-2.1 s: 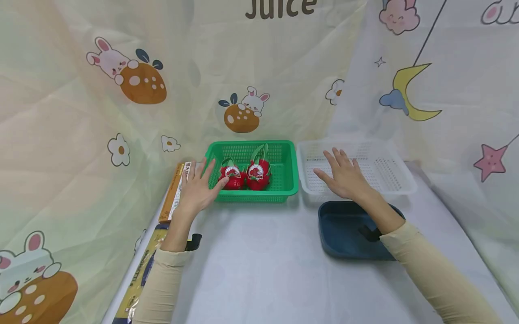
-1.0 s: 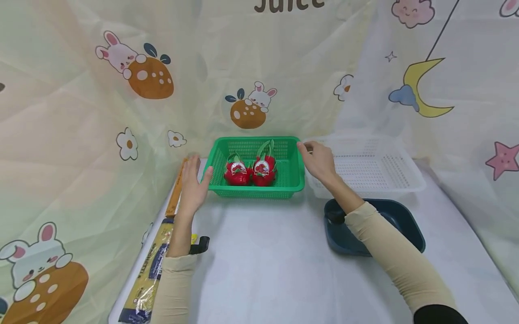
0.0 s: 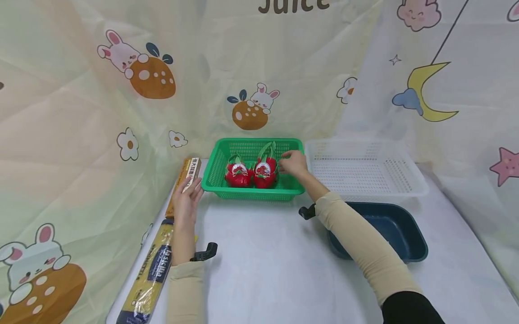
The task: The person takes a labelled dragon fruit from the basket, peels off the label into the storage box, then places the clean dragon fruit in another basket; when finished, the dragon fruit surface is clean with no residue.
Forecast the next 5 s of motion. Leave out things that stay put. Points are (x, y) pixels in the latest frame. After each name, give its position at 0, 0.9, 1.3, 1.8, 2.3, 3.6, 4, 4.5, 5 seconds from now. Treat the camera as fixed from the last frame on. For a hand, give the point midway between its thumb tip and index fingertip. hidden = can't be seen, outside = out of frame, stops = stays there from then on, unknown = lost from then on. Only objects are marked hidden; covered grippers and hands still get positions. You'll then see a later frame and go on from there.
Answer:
red dragon fruit: (264, 174) (267, 174) (266, 173) (272, 169) (276, 165) (281, 204) (282, 222) (285, 236) (287, 239)
round red and white fruit label: (263, 170) (266, 171) (266, 171) (273, 165) (278, 163) (288, 203) (288, 222) (290, 240) (290, 242)
left hand: (191, 180) (197, 186) stops
right hand: (282, 159) (283, 162) (284, 162) (289, 159) (294, 156) (306, 188) (306, 206) (307, 223) (308, 228)

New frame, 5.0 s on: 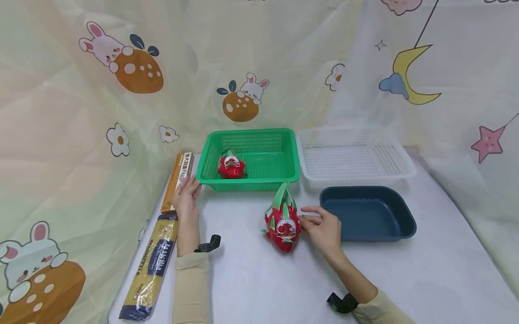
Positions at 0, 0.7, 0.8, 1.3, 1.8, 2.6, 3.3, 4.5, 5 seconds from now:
round red and white fruit label: (285, 229) (282, 229) (282, 229) (282, 229) (282, 229) (282, 231) (284, 231) (289, 218) (306, 207)
left hand: (193, 178) (197, 175) (207, 175) (250, 187) (266, 193) (269, 198) stops
right hand: (303, 215) (302, 209) (304, 207) (296, 212) (292, 218) (289, 223) (293, 223) (303, 211) (318, 201)

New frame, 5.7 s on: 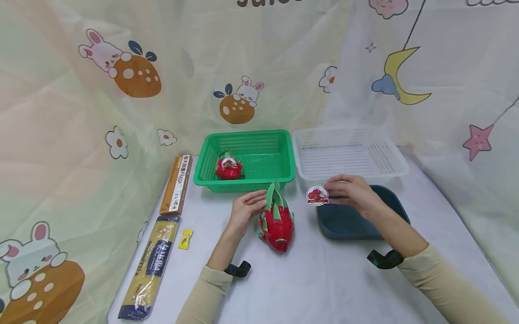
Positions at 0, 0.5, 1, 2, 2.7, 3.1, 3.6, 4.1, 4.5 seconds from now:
round red and white fruit label: (317, 195) (326, 195) (332, 206) (334, 215) stops
right hand: (328, 185) (336, 185) (340, 193) (342, 207) (341, 202) (318, 198) (294, 211) (292, 218) (293, 218)

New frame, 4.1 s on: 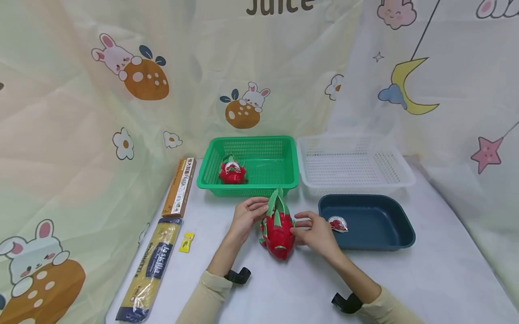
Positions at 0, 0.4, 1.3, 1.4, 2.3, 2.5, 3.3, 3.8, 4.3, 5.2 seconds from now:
red dragon fruit: (278, 234) (278, 235) (293, 231) (297, 228) (332, 179) (334, 171) (329, 160) (323, 166) stops
left hand: (269, 203) (271, 204) (273, 197) (274, 194) (299, 187) (305, 191) (312, 190) (315, 188) (314, 188) (308, 188)
right hand: (294, 224) (295, 225) (313, 215) (317, 212) (352, 163) (356, 156) (346, 147) (339, 153) (338, 157) (337, 158)

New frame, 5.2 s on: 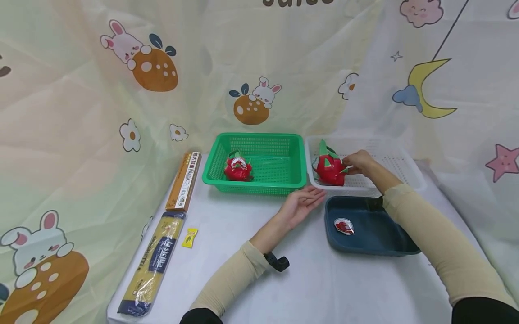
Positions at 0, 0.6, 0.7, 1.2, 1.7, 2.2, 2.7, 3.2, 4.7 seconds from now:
red dragon fruit: (238, 169) (238, 169) (238, 169) (238, 169) (238, 169) (238, 169) (238, 169) (240, 169) (266, 160)
round red and white fruit label: (238, 164) (238, 164) (238, 164) (238, 164) (238, 164) (238, 164) (240, 165) (242, 164) (272, 156)
left hand: (317, 189) (296, 195) (291, 196) (258, 193) (225, 188) (209, 184) (201, 183) stops
right hand: (347, 159) (336, 138) (329, 135) (288, 137) (260, 153) (251, 166) (255, 163) (253, 163) (286, 150)

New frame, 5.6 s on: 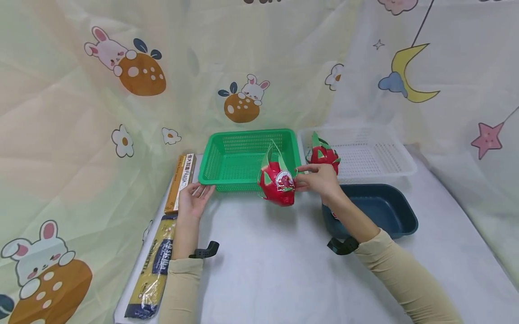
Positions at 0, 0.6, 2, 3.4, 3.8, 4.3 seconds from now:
red dragon fruit: (277, 184) (280, 214) (282, 228) stops
round red and white fruit label: (285, 182) (288, 214) (285, 231) stops
left hand: (196, 183) (202, 181) (237, 192) (271, 200) stops
right hand: (297, 172) (303, 204) (307, 217) (297, 219) (296, 221) (292, 221)

